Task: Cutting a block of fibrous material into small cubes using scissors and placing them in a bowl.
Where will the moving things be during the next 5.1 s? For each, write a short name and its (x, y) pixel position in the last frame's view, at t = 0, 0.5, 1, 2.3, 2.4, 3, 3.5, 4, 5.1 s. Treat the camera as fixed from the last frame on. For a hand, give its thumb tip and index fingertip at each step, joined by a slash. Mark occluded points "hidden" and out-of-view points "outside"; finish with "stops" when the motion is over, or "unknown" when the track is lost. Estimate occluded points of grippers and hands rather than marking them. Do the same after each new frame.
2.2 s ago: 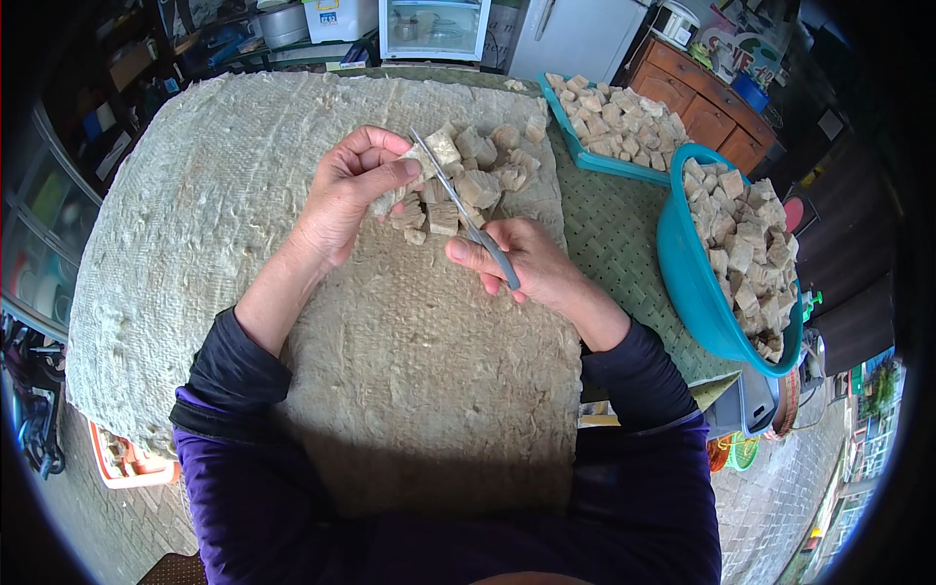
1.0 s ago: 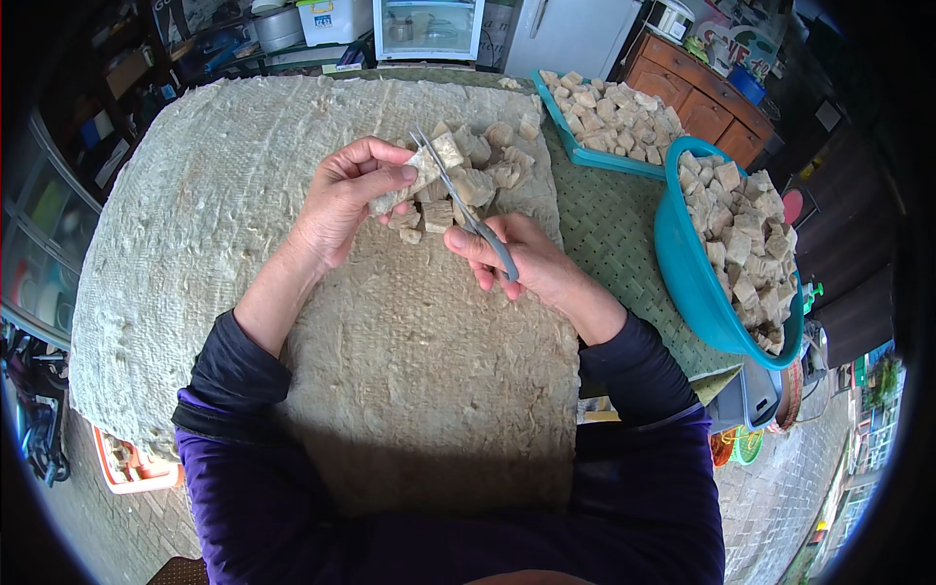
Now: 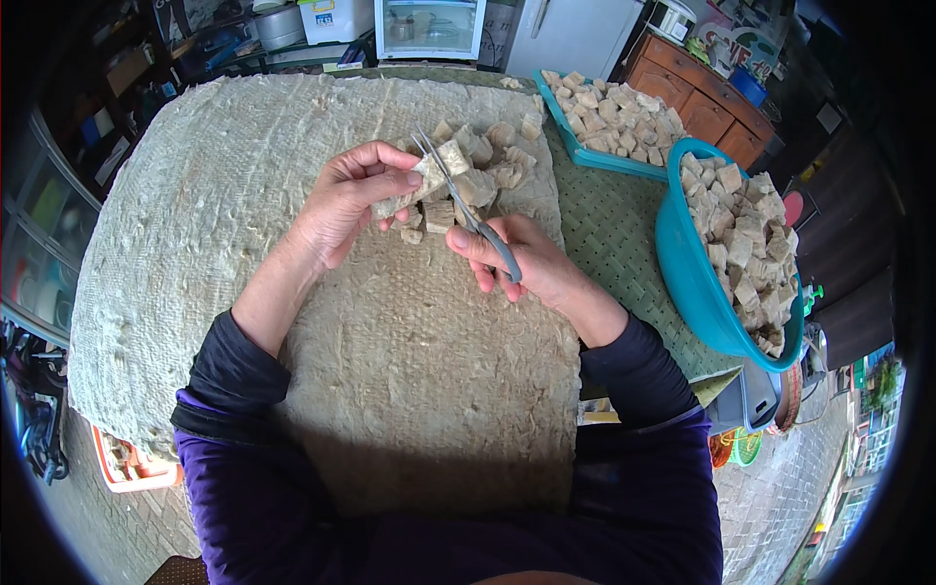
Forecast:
strip of beige fibrous material: (420, 178) (415, 178) (405, 180) (417, 162) (415, 163) (417, 169) (424, 158) (431, 167) (411, 149)
left hand: (413, 179)/(414, 167) (411, 173)/(412, 164) (400, 168)/(411, 156) (413, 167)/(403, 134) (412, 167)/(399, 134) (417, 174)/(390, 135) (400, 166)/(402, 151) (411, 178)/(409, 160) (390, 157)/(393, 145)
right hand: (447, 234)/(484, 275) (441, 240)/(485, 272) (445, 240)/(485, 271) (444, 245)/(486, 280) (442, 249)/(484, 279) (441, 252)/(491, 277) (447, 229)/(488, 264) (452, 230)/(492, 272) (461, 224)/(485, 272)

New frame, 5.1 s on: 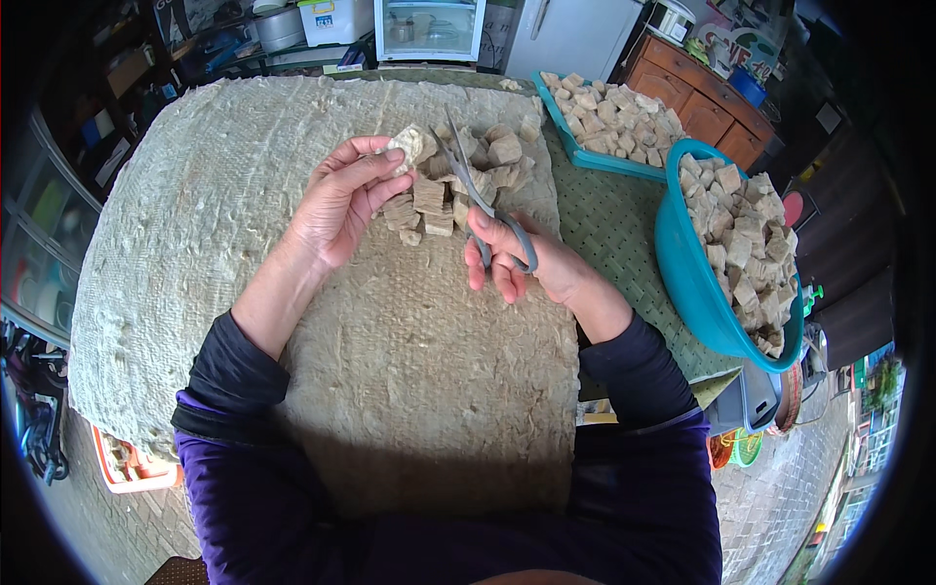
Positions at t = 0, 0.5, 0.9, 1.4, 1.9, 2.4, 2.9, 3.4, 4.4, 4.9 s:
gray-handled scissors: (477, 200) (464, 220) (464, 223) (457, 220) (459, 224) (459, 224) (468, 208) (491, 253) (467, 260) (454, 254)
strip of beige fibrous material: (409, 148) (405, 143) (417, 150) (415, 152) (419, 161) (423, 167) (416, 171) (373, 198) hidden hidden
handful of beige fibrous cubes: hidden hidden hidden hidden hidden hidden hidden (406, 190) (410, 171) (419, 167)
left hand: (389, 156)/(392, 144) (388, 148)/(387, 137) (404, 159)/(402, 142) (406, 163)/(390, 136) (415, 175)/(393, 133) (420, 182)/(396, 138) (408, 172)/(394, 139) (355, 140)/(354, 128) (427, 223)/(418, 109) (419, 184)/(436, 150)
right hand: (460, 223)/(483, 270) (447, 242)/(474, 273) (443, 252)/(476, 276) (434, 249)/(483, 270) (434, 257)/(496, 266) (433, 255)/(490, 279) (442, 240)/(480, 267) (506, 302)/(542, 275) (486, 293)/(519, 256) (474, 291)/(508, 272)

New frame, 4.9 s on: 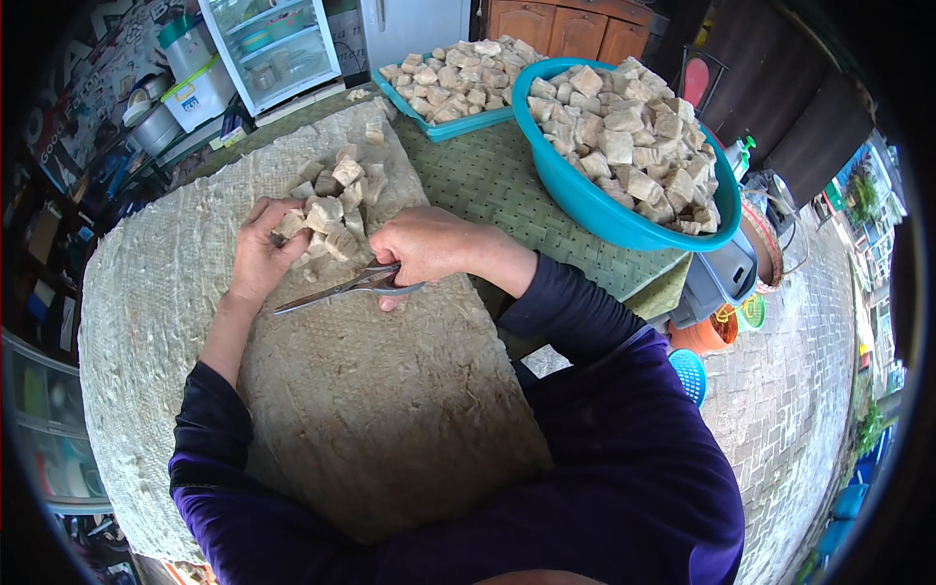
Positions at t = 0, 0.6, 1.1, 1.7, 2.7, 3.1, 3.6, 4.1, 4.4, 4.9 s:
gray-handled scissors: (355, 284) (352, 285) (388, 287) (310, 285) (290, 292) (353, 278) (374, 290) (372, 294) stops
handful of beige fibrous cubes: (297, 222) (218, 188) (557, 60) (598, 102) hidden hidden hidden hidden hidden hidden
handful of beige fibrous cubes: (341, 197) (341, 197) (341, 197) (341, 197) (341, 197) (341, 197) (323, 217) (319, 197) (329, 201) (268, 180)
left hand: (306, 236)/(305, 201) (226, 173)/(229, 175) (559, 47)/(551, 46) (602, 110)/(585, 93) (609, 93)/(577, 43) (358, 59)/(343, 38) (352, 260)/(314, 157) (331, 215)/(321, 187) (328, 216)/(332, 179) (288, 187)/(284, 172)
right hand: (386, 307)/(410, 276) (381, 311)/(409, 276) (371, 299)/(383, 270) (382, 270)/(362, 267) (371, 275)/(369, 261) (386, 306)/(409, 268) (410, 315)/(423, 270) stops

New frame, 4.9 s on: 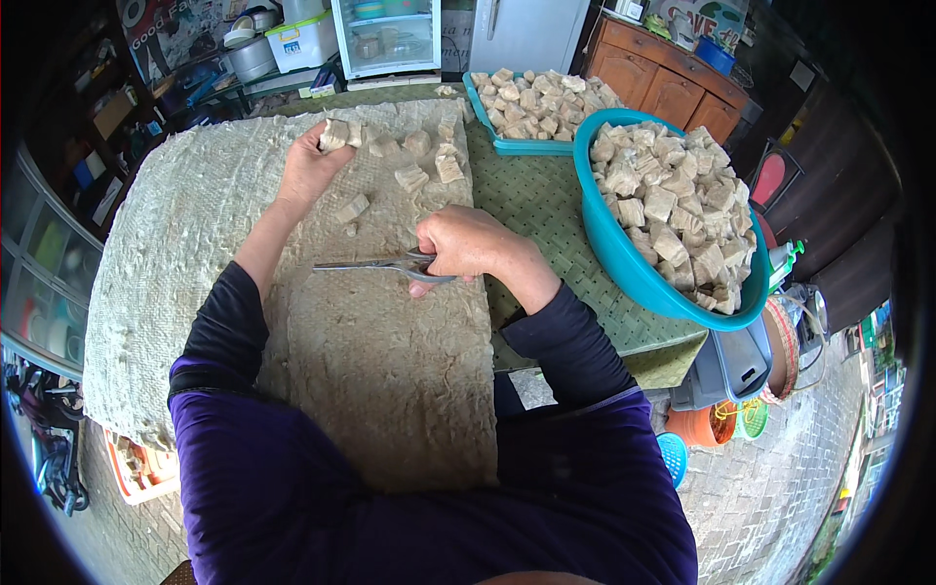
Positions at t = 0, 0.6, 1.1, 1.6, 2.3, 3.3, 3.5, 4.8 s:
gray-handled scissors: (392, 265) (393, 263) hidden hidden (318, 266) (438, 242) (434, 240) (429, 242)
handful of beige fibrous cubes: (341, 136) (540, 66) (689, 201) (689, 220) hidden hidden hidden hidden
left hand: (357, 149)/(357, 136) (545, 90)/(542, 76) (679, 209)/(697, 188) (701, 247)/(703, 217) (688, 284)/(711, 255) (349, 203)/(356, 157) (365, 217)/(383, 197) (448, 168)/(448, 144)
right hand: (420, 295)/(446, 263) (415, 293)/(451, 270) (407, 248)/(411, 238) (396, 264)/(419, 252) (413, 254)/(412, 243) (459, 275)/(486, 246) stops

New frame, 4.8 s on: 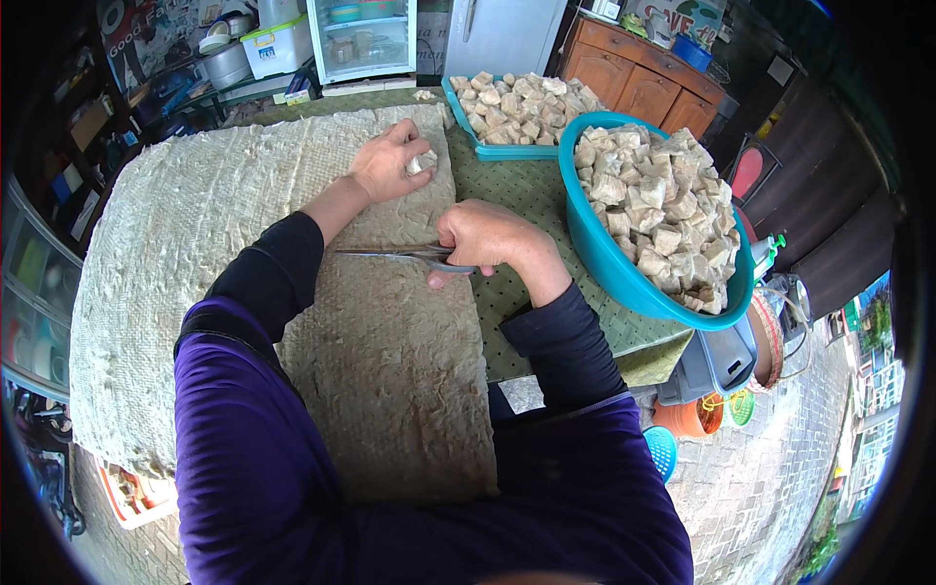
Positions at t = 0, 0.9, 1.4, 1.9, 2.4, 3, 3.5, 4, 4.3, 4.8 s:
gray-handled scissors: (414, 253) (449, 265) (351, 253) (357, 251) (408, 255) (417, 253) (411, 253) (415, 251) (370, 239) (432, 249)
handful of beige fibrous cubes: (420, 159) (675, 118) (687, 202) hidden hidden hidden hidden hidden hidden hidden
small beige fibrous piece: hidden hidden hidden hidden hidden (442, 117) (433, 97) (579, 97) hidden hidden
left hand: (429, 176)/(429, 150) (691, 142)/(672, 111) (704, 245)/(692, 203) (704, 241)/(730, 186) (437, 66)/(434, 50) (444, 136)/(445, 126) (431, 97)/(429, 88) (584, 96)/(580, 72) (660, 201)/(668, 202) (559, 160)/(536, 152)
right hand: (440, 288)/(466, 259) (428, 269)/(445, 254) (424, 256)/(431, 247) (455, 232)/(438, 227) (430, 286)/(470, 263) (432, 287)/(469, 262) (427, 284)/(463, 262) (431, 283)/(464, 263) (438, 276)/(463, 258) (437, 278)/(468, 256)

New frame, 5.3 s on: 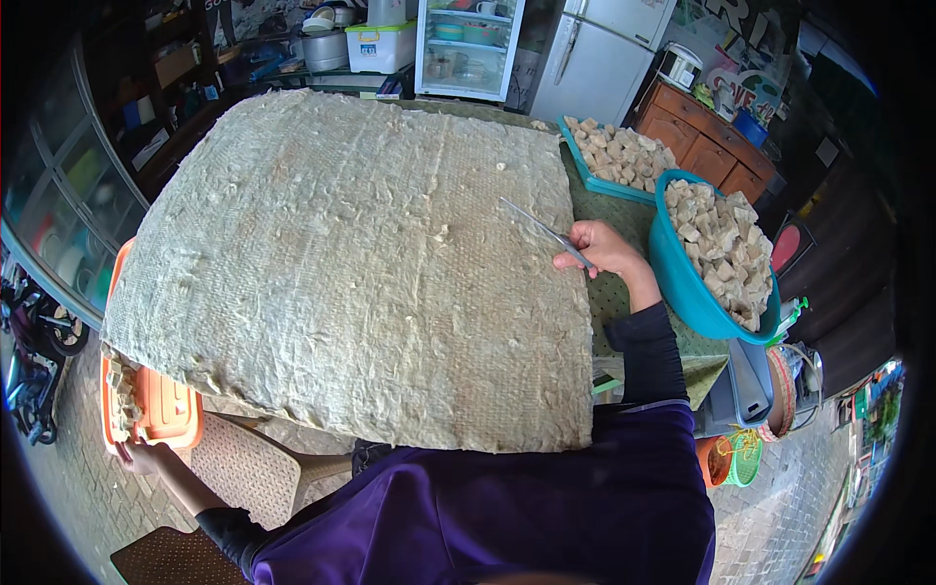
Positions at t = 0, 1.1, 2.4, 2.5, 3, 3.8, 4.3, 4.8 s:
gray-handled scissors: (556, 237) (584, 225) (594, 216) (595, 216) (601, 216) (601, 215) (589, 223) (523, 237)
orange plastic lid with cubes: (149, 373) (147, 364) (141, 367) (142, 366) (143, 386) (164, 408) stops
left hand: (119, 428)/(115, 430) (182, 432)/(180, 420) (173, 425)/(169, 417) (174, 424)/(171, 416) (185, 453)/(179, 442) (224, 490)/(219, 478) (216, 485)/(210, 473) (215, 484)/(208, 471)
right hand: (555, 264)/(573, 255) (574, 246)/(591, 256) (587, 247)/(599, 255) (588, 247)/(601, 256) (593, 241)/(606, 251) (595, 239)/(604, 252) (578, 251)/(602, 242) (527, 265)/(552, 244)

